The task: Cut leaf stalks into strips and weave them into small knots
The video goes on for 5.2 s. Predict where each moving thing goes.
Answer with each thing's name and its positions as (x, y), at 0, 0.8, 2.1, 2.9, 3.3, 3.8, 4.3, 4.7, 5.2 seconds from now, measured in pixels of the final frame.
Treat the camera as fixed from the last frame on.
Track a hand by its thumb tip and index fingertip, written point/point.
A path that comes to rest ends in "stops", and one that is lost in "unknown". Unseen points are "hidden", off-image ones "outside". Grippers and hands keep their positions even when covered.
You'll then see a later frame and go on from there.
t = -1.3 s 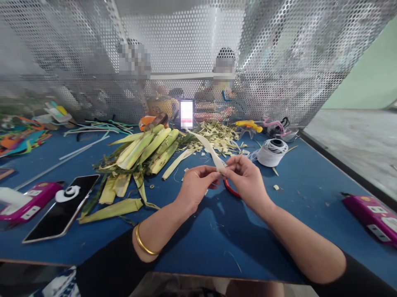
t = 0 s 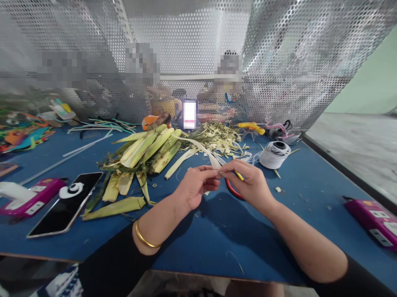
pale husk strip: (213, 160) (222, 157) (224, 161) (215, 158) (216, 164) (223, 162) (218, 158) (216, 159) (222, 163)
right hand: (225, 172)/(219, 177) (226, 171)/(228, 172) (226, 171)/(226, 174) (226, 172)/(220, 178) (226, 171)/(221, 177) (225, 171)/(226, 173) (224, 173)/(220, 176) (225, 171)/(220, 177) (223, 171)/(225, 175)

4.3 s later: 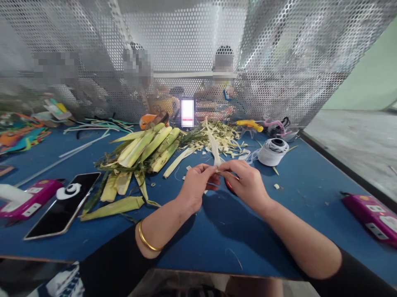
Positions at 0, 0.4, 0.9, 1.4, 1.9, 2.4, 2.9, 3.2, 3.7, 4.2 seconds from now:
pale husk strip: (216, 156) (214, 157) (220, 161) (226, 167) (226, 170) (213, 160) (220, 160) (220, 159) (218, 159) (225, 165)
right hand: (223, 171)/(218, 174) (223, 169)/(218, 175) (222, 170)/(224, 173) (223, 169)/(227, 161) (220, 169)/(230, 170) (223, 171)/(216, 174) (223, 169)/(223, 172) (223, 169)/(223, 171) (222, 170)/(217, 173) (223, 167)/(225, 172)

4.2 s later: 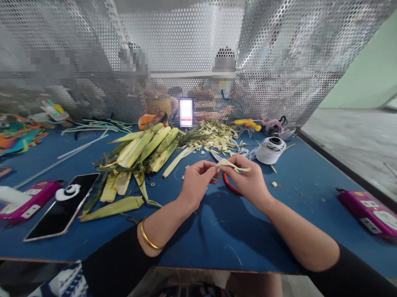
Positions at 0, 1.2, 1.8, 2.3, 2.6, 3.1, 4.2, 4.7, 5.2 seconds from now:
pale husk strip: (224, 163) (217, 159) (221, 163) (215, 160) (216, 161) (221, 163) (221, 165) (218, 162) (218, 166)

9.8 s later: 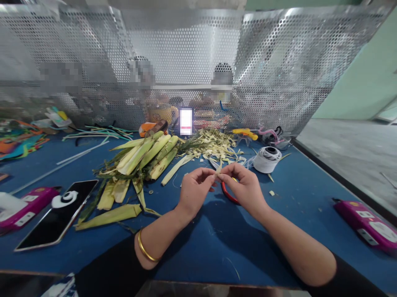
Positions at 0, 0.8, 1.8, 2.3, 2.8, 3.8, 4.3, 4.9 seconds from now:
pale husk strip: (218, 172) (218, 175) (205, 166) (194, 160) (189, 157) (195, 160) stops
scissors with red and yellow handles: (226, 184) (226, 184) (230, 179) (227, 175) (225, 178) (222, 182) (223, 179) (226, 177)
left hand: (216, 177)/(217, 176) (217, 170)/(215, 179) (205, 164)/(202, 167) (194, 159)/(193, 160) (189, 157)/(188, 158) (198, 161)/(194, 162) (198, 159)/(195, 160) (197, 160)/(194, 158)
right hand: (220, 175)/(222, 178) (216, 176)/(218, 180) (238, 186)/(236, 180) (229, 183)/(221, 167) (219, 189)/(218, 171) (214, 188)/(212, 177) (215, 183)/(215, 173) (218, 185)/(217, 169)

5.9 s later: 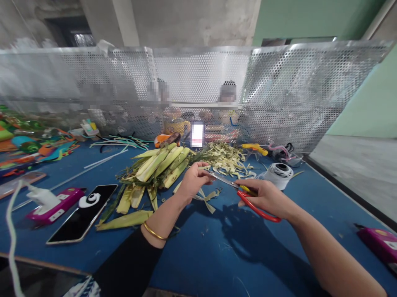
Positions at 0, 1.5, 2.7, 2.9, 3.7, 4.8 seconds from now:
pale husk strip: (207, 168) (208, 170) (228, 188) (228, 187) (224, 183) (211, 175)
left hand: (215, 177)/(209, 167) (207, 170)/(206, 170) (231, 187)/(227, 187) (229, 184)/(226, 184) (224, 178)/(221, 183) (215, 171)/(212, 177)
right hand: (237, 202)/(231, 185) (232, 193)/(232, 181) (228, 189)/(229, 193) (228, 188)/(229, 192) (235, 188)/(231, 189) (247, 180)/(246, 182)

